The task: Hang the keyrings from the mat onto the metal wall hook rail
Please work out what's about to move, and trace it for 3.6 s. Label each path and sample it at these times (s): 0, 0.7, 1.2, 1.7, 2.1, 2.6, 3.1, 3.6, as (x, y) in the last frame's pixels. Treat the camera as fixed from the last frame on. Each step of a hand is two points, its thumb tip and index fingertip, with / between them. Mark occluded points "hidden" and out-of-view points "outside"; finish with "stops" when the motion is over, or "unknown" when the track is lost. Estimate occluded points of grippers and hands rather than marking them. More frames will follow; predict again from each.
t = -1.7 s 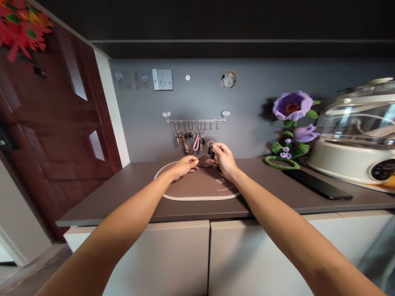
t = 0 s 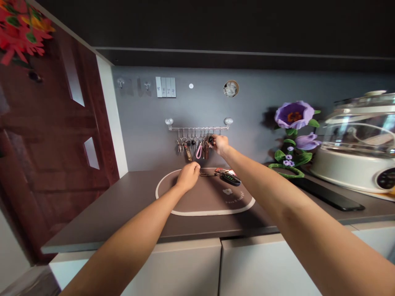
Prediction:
left hand: (198, 166)/(200, 171) (199, 168)/(200, 172) (199, 168)/(200, 169) (210, 167)/(212, 166) (215, 173)/(218, 172) (213, 178)/(214, 179) (207, 180)/(208, 183) (206, 167)/(208, 171)
right hand: (212, 135)/(214, 136) (211, 140)/(212, 143) (216, 151)/(214, 149) (226, 160)/(224, 159) (227, 160)/(225, 161) (227, 161)/(225, 163) (225, 163)/(223, 164) (223, 162)/(222, 163)

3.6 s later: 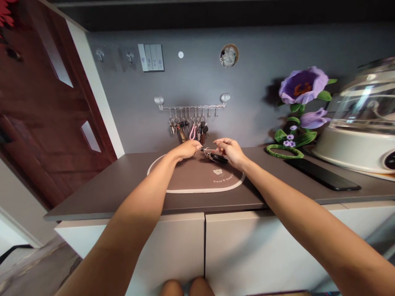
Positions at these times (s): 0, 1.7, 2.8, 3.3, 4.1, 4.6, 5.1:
key bunch with black fob and red tag: (215, 156) (216, 151) (211, 152) (211, 148) (214, 128) (211, 128) (210, 128)
left hand: (199, 147)/(201, 152) (203, 140)/(206, 141) (210, 136)/(211, 138) (206, 132)/(209, 136) (201, 134)/(204, 137) stops
right hand: (216, 142)/(215, 143) (222, 135)/(222, 140) (216, 137)/(216, 140) (216, 128)/(217, 132) (214, 113)/(214, 115) stops

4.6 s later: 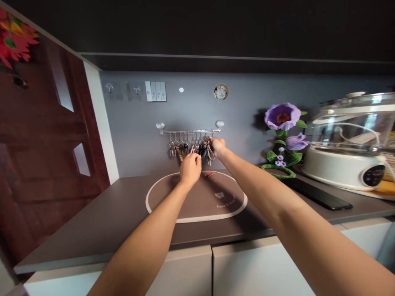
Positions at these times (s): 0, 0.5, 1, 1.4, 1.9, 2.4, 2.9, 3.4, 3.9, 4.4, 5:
left hand: (199, 157)/(201, 160) (198, 156)/(200, 159) (198, 157)/(200, 159) (198, 157)/(199, 159) (198, 158)/(200, 160) (200, 165)/(201, 166) (200, 174)/(201, 176) (200, 177)/(201, 177) (202, 171)/(204, 172) (202, 164)/(204, 167) (204, 160)/(205, 161)
right hand: (208, 137)/(209, 138) (208, 137)/(207, 138) (208, 138)/(208, 139) (209, 140)/(209, 143) (209, 144)/(209, 145) (212, 164)/(210, 164) (209, 175)/(207, 175) (208, 176)/(207, 177) (207, 172)/(206, 174) (207, 166)/(206, 167) (209, 163)/(207, 162)

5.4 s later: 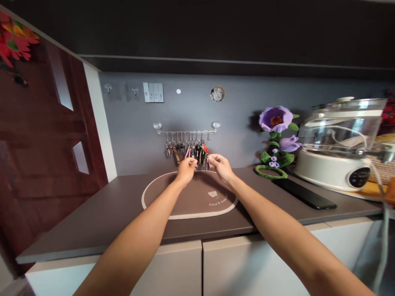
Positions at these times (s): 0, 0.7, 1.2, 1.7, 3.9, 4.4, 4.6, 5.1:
keyring with brown leather fob: hidden hidden hidden hidden (189, 155) (193, 139) (194, 142) (188, 191)
key bunch with black fob and red tag: (202, 153) (202, 153) (202, 153) (202, 153) (198, 153) (198, 139) (199, 141) (208, 182)
small keyring with thin reddish key: (207, 161) (212, 145) (210, 146) (210, 147) (203, 147) hidden hidden hidden
small bunch of silver keys: (167, 150) (167, 150) (167, 150) (167, 150) (175, 147) (171, 161) (169, 167) (163, 186)
keyring with pink loop strap: (188, 152) (188, 152) (188, 152) (188, 152) (183, 153) (188, 134) (187, 138) (174, 190)
keyring with tan tag: (177, 156) (177, 156) (177, 156) (177, 156) (179, 150) (175, 163) (173, 168) (167, 186)
keyring with black-headed keys: (182, 148) (182, 148) (182, 148) (182, 148) (181, 146) (181, 161) (182, 168) (183, 188)
left hand: (196, 161)/(198, 162) (194, 162)/(195, 164) (193, 161)/(194, 163) (198, 164)/(196, 159) (172, 141)/(182, 142) (179, 128)/(185, 123) unknown
right hand: (209, 157)/(208, 158) (213, 140)/(212, 139) (211, 142)/(211, 142) (213, 148)/(213, 145) unknown

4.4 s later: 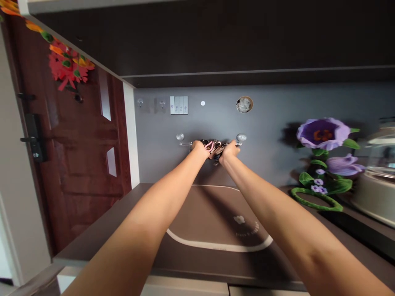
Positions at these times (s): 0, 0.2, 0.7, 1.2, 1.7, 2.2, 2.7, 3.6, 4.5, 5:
keyring with brown leather fob: (217, 154) (218, 158) (200, 214) stops
key bunch with black fob and red tag: (221, 153) (222, 156) (233, 204) (239, 206) stops
small bunch of silver keys: (191, 175) (189, 182) (183, 202) (174, 202) (174, 202) (174, 202) (174, 202) (183, 199) (181, 191) (182, 184)
keyring with pink loop strap: (210, 147) (209, 152) (193, 209) stops
keyring with tan tag: (195, 177) (193, 184) (187, 203) (183, 202) stops
keyring with black-headed keys: (202, 176) (203, 184) (203, 208) (203, 208) hidden hidden hidden hidden hidden hidden
right hand: (232, 138)/(226, 140) (226, 140)/(219, 143) (232, 188)/(232, 190) (224, 192)/(222, 193) (222, 181)/(228, 208) (225, 185)/(229, 212) (197, 179)/(197, 179) (193, 195)/(190, 193) (191, 195)/(187, 192) (184, 189)/(187, 186)

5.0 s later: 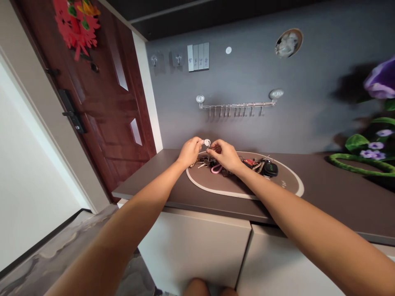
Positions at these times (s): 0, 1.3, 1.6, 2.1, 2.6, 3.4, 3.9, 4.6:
small bunch of silver keys: (206, 146) (211, 152) (210, 153) (208, 148) (206, 123) (207, 124) stops
left hand: (202, 141)/(202, 147) (208, 144)/(209, 146) (208, 144)/(208, 148) (206, 143)/(207, 145) (200, 144)/(202, 147) (199, 144)/(200, 148) (199, 146)/(201, 149) (205, 156)/(207, 158)
right hand: (209, 151)/(211, 148) (214, 143)/(214, 146) (212, 145)/(213, 147) (212, 141)/(214, 144) (212, 120)/(212, 120) (210, 122)/(210, 121) (210, 126)/(211, 127) (217, 157)/(215, 155)

